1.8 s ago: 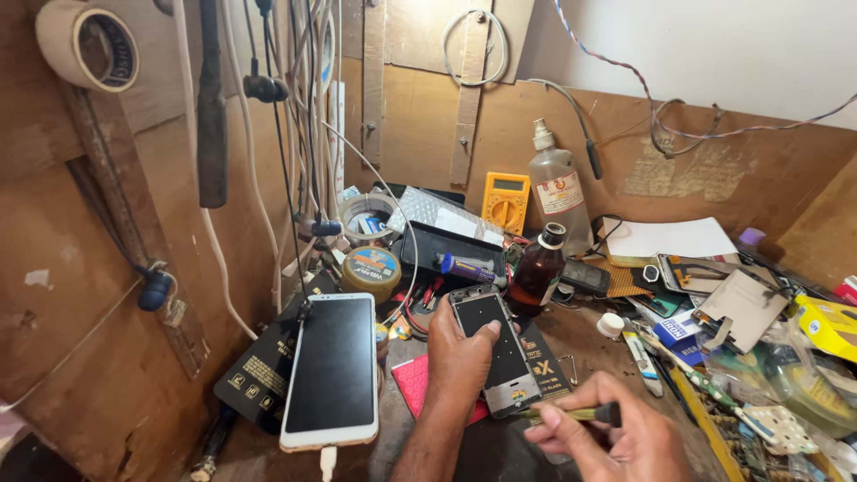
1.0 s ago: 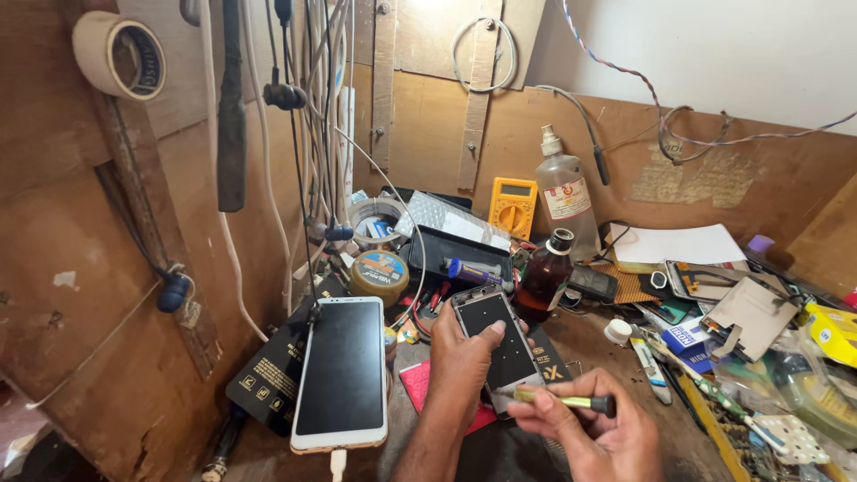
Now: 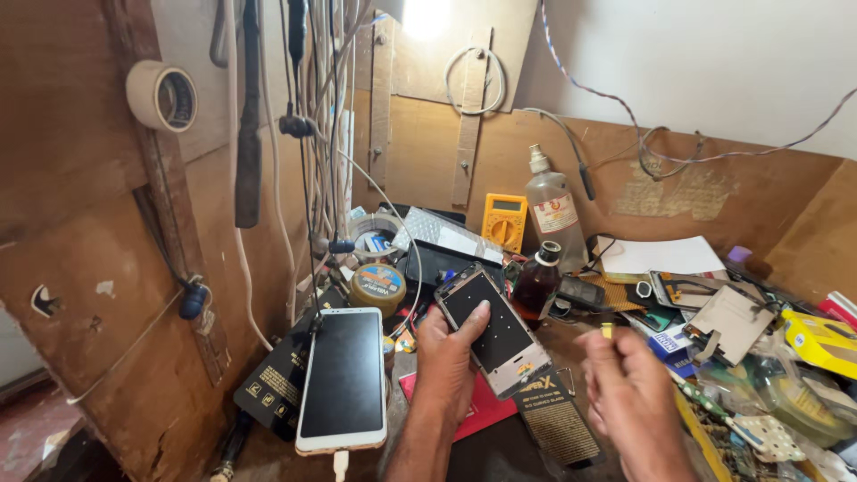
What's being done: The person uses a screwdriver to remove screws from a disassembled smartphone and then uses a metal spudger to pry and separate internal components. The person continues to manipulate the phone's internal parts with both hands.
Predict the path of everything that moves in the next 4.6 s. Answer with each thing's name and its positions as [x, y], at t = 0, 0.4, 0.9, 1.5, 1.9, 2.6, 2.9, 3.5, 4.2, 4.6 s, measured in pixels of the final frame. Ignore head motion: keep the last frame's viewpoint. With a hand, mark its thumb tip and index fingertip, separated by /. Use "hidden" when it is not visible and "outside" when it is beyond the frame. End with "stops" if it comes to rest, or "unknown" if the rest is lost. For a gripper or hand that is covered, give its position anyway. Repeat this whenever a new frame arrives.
disassembled smartphone frame: [491, 331] [517, 350] [607, 330] [518, 353] [515, 378] [515, 381] [518, 381] [517, 379] [521, 384] [521, 385]
yellow-green metal pry tool with black cap: [607, 335] [574, 363] [634, 374] [643, 397] [625, 387] [615, 432] [596, 412] [606, 425] [583, 398] [571, 380]
left hand: [484, 307]/[480, 293] [523, 327]/[515, 300] [544, 336]/[540, 336] [486, 316]/[484, 310] [487, 327]/[481, 316] [488, 332]/[478, 323] [490, 333]/[481, 321] [492, 330]/[483, 315] stops
right hand: [591, 329]/[572, 339] [547, 367]/[550, 385] [608, 358]/[602, 375] [664, 364]/[617, 384] [613, 393]/[601, 374] [590, 427]/[593, 415] [583, 414]/[583, 399] [586, 420]/[582, 403] [574, 404]/[570, 384] [561, 386]/[557, 367]

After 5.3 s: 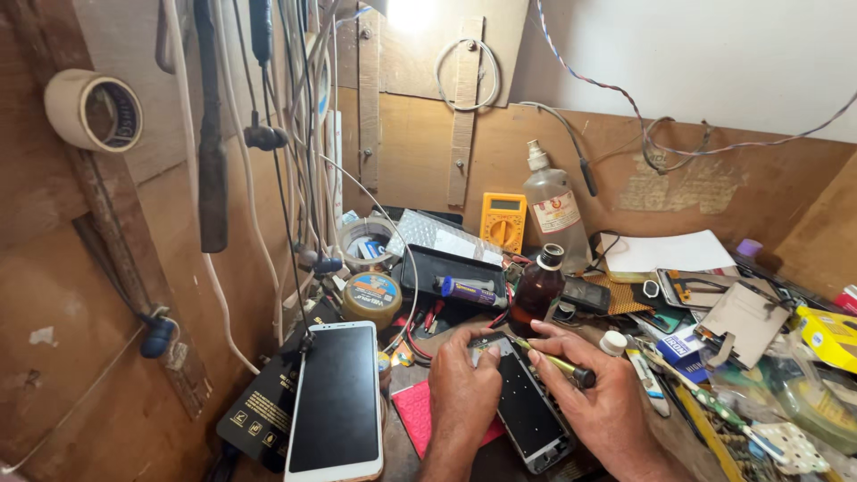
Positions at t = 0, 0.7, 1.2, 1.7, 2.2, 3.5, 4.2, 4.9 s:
yellow-green metal pry tool with black cap: [557, 363] [559, 357] [576, 359] [624, 426] [651, 469] [631, 480] [604, 436] [602, 428]
right hand: [536, 363]/[535, 345] [540, 355]/[537, 337] [556, 359]/[552, 357] [596, 426]/[596, 420] [627, 465]/[626, 459] [613, 456]/[608, 450] [594, 439]/[589, 421] [578, 418]/[569, 398]

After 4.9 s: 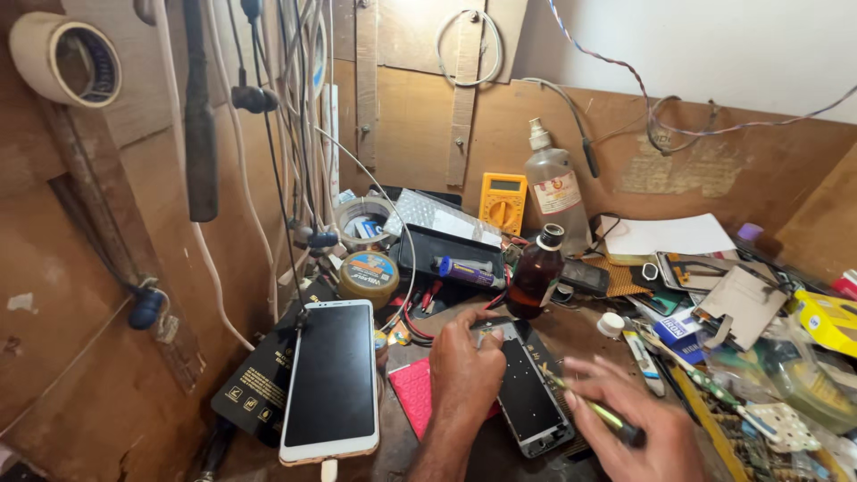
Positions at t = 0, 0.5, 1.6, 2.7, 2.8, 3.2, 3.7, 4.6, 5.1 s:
disassembled smartphone frame: [524, 390] [524, 391] [525, 393] [495, 352] [494, 348] [484, 336] [489, 352] [499, 364] [498, 362]
yellow-green metal pry tool with black cap: [599, 411] [591, 399] [582, 353] [686, 401] [679, 402] [657, 394] stops
green and white toothbrush: [712, 391] [712, 391] [712, 391] [712, 391] [712, 391] [712, 391] [713, 385] [567, 396] [567, 389]
left hand: [498, 334]/[488, 320] [497, 335]/[490, 319] [504, 336]/[495, 321] [470, 318]/[454, 298] [474, 319]/[453, 298] [464, 309]/[442, 288] [468, 321]/[446, 302] [474, 328]/[455, 307] [473, 326]/[456, 310]
right hand: [574, 401]/[566, 382] [570, 395]/[567, 375] [555, 354]/[562, 338] [656, 399]/[661, 378] [643, 401]/[652, 379] [682, 370]/[710, 359] [689, 371]/[704, 366] [561, 405]/[534, 364] [564, 400]/[528, 351]

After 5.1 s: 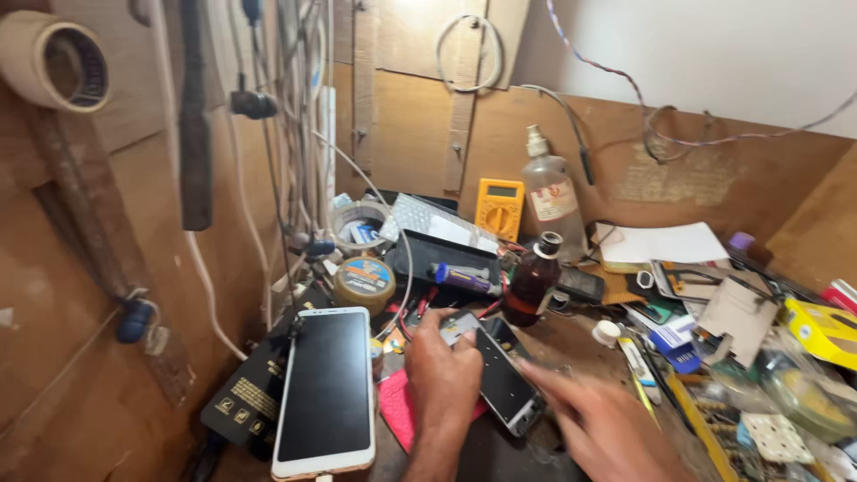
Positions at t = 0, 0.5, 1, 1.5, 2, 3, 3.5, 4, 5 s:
disassembled smartphone frame: [494, 374] [494, 379] [494, 383] [490, 384] [489, 378] [492, 381] [498, 387] [484, 389] [495, 388]
green and white toothbrush: [562, 399] [528, 378] [586, 438] [583, 441] [564, 447] [583, 423] [584, 428] [504, 359] [543, 384]
right hand: [560, 412]/[524, 362] [532, 386]/[504, 345] [580, 450]/[547, 407] [581, 448]/[548, 410] [559, 442]/[530, 401] [557, 419]/[533, 377] [572, 430]/[535, 390] [500, 355]/[474, 312] [548, 402]/[521, 356]

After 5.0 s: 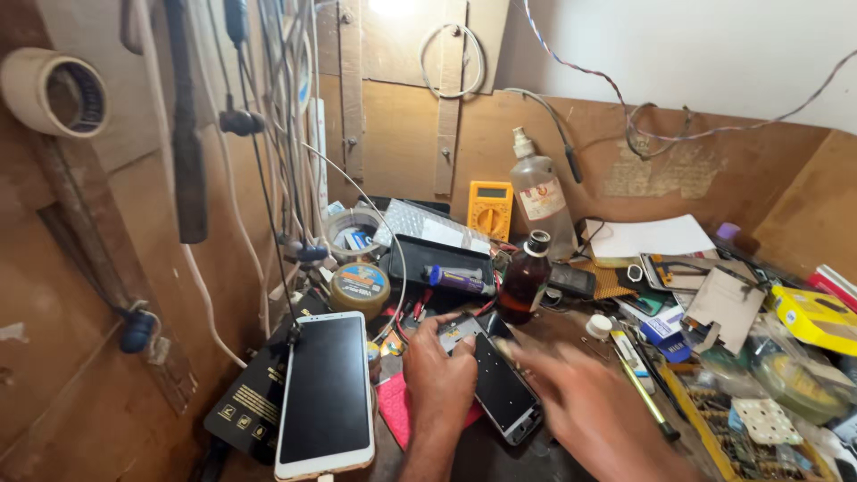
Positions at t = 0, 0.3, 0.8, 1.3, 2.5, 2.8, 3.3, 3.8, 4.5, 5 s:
disassembled smartphone frame: [493, 380] [493, 378] [492, 373] [490, 374] [489, 372] [490, 373] [488, 361] [505, 347] [501, 364] [501, 362]
green and white toothbrush: [538, 374] [567, 367] [623, 386] [640, 410] [566, 459] [576, 443] [615, 400] [572, 367] [519, 340] [517, 339]
left hand: [469, 335]/[454, 319] [470, 336]/[454, 320] [468, 339]/[455, 321] [466, 334]/[453, 319] [466, 334]/[449, 318] [469, 334]/[454, 317] [467, 324]/[454, 303] [491, 340]/[459, 304] [491, 344]/[490, 318] [491, 344]/[489, 317]
right hand: [543, 390]/[516, 348] [557, 379]/[539, 351] [608, 404]/[587, 366] [626, 428]/[603, 391] [570, 450]/[541, 410] [583, 445]/[555, 401] [615, 407]/[620, 363] [556, 384]/[556, 383] [509, 339]/[488, 302] [509, 345]/[481, 302]

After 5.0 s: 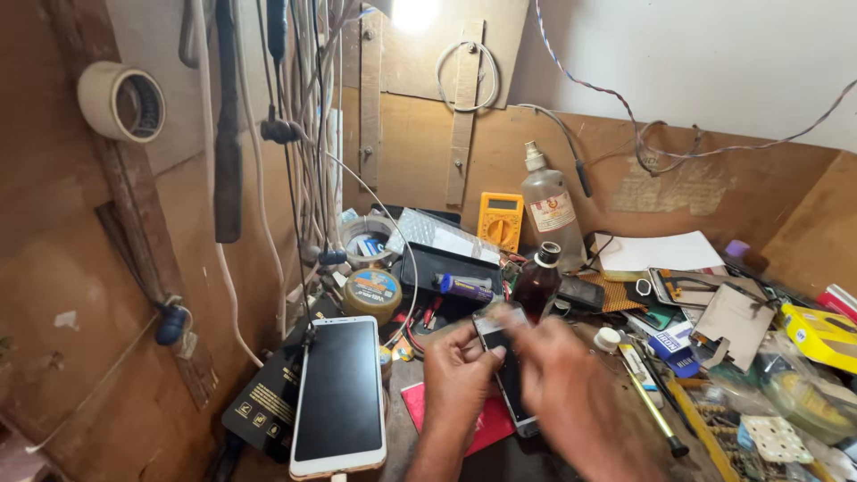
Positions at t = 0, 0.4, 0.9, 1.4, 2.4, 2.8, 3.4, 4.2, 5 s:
disassembled smartphone frame: [510, 371] [520, 369] [515, 363] [510, 365] [502, 348] [528, 386] [544, 352] [510, 379] [482, 355]
green and white toothbrush: [528, 348] [569, 348] [567, 383] [551, 366] [649, 385] [607, 339] [606, 413] [557, 382] [616, 391]
left hand: [500, 353]/[499, 327] [501, 356]/[500, 325] [494, 351]/[496, 326] [492, 349]/[493, 323] [482, 338]/[477, 314] [520, 350]/[524, 330] [514, 339]/[489, 307] [503, 357]/[487, 324] [456, 319]/[472, 305]
right hand: [519, 354]/[493, 311] [562, 355]/[543, 320] [574, 393]/[550, 349] [555, 373]/[539, 338] [638, 393]/[639, 353] [583, 340]/[577, 361] [575, 401]/[553, 434] [554, 385]/[536, 345] [611, 396]/[613, 360]

